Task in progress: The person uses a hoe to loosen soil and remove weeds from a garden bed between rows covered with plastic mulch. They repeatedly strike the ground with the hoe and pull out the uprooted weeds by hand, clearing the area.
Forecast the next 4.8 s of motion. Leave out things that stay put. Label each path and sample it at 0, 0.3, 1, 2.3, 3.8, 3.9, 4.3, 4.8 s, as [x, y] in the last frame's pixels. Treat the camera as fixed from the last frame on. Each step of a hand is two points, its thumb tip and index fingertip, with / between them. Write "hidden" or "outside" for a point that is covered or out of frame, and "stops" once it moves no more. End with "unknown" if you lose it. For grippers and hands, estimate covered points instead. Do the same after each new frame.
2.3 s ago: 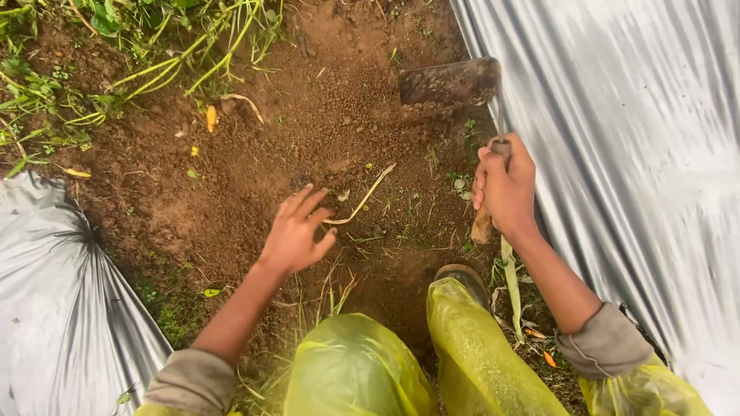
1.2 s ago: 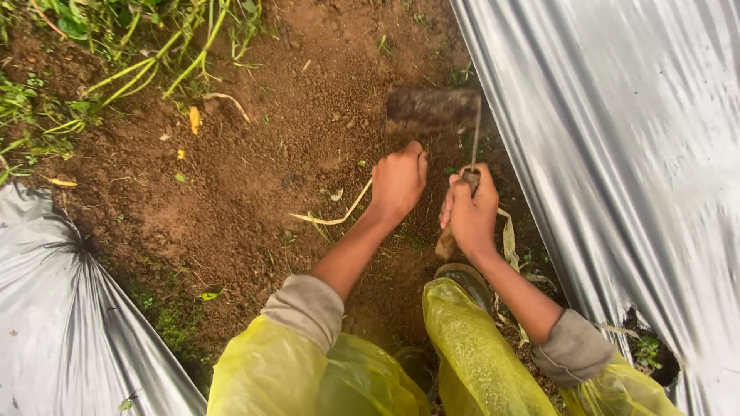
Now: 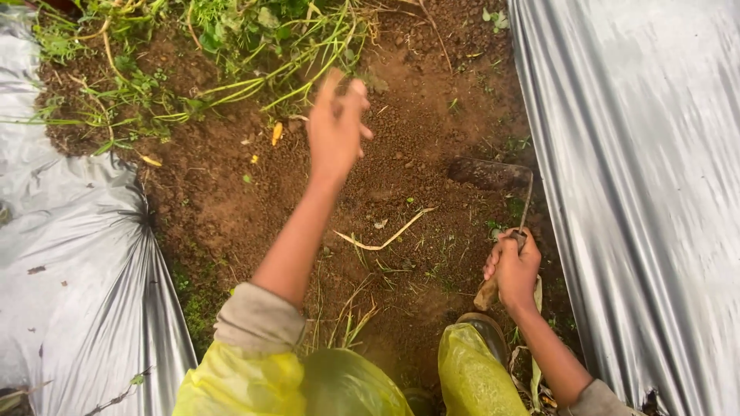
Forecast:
hand hoe with wooden handle: [526, 208] [521, 206] [473, 181] [492, 194] stops
long pale dry leaf strip: [384, 244] [384, 244] [380, 254] [391, 257] stops
left hand: [358, 84]/[340, 65] [407, 181]/[399, 176] [419, 264]/[419, 254] [407, 227]/[400, 222] [419, 214]/[423, 210] [419, 212]/[422, 210] [417, 205]/[418, 206] [412, 205]/[416, 199]
right hand: [503, 243]/[501, 240] [502, 237]/[496, 238] [460, 215]/[453, 216] [478, 224]/[475, 225] stops

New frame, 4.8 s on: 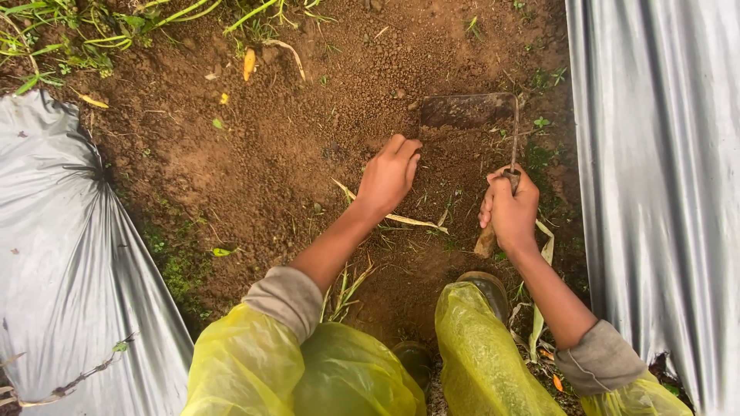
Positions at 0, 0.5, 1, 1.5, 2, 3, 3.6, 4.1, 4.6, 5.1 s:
hand hoe with wooden handle: [515, 147] [515, 145] [514, 146] [515, 149] [563, 128] [535, 18] [534, 101] [545, 101] [482, 137] [268, 222]
left hand: [415, 157]/[419, 150] [422, 161]/[425, 160] [419, 156]/[420, 156] outside [455, 28]/[437, 43] [456, 41]/[455, 41] [370, 37]/[377, 41] [359, 55]/[365, 45] [350, 151]/[352, 142] [246, 229]/[251, 220]
right hand: [495, 178]/[489, 182] [495, 180]/[486, 182] [494, 179]/[484, 183] [495, 187]/[487, 188] [525, 167]/[516, 173] [512, 61]/[513, 74] [510, 138]/[505, 155] [517, 141]/[510, 152] [466, 175]/[463, 186] [284, 255]/[287, 254]

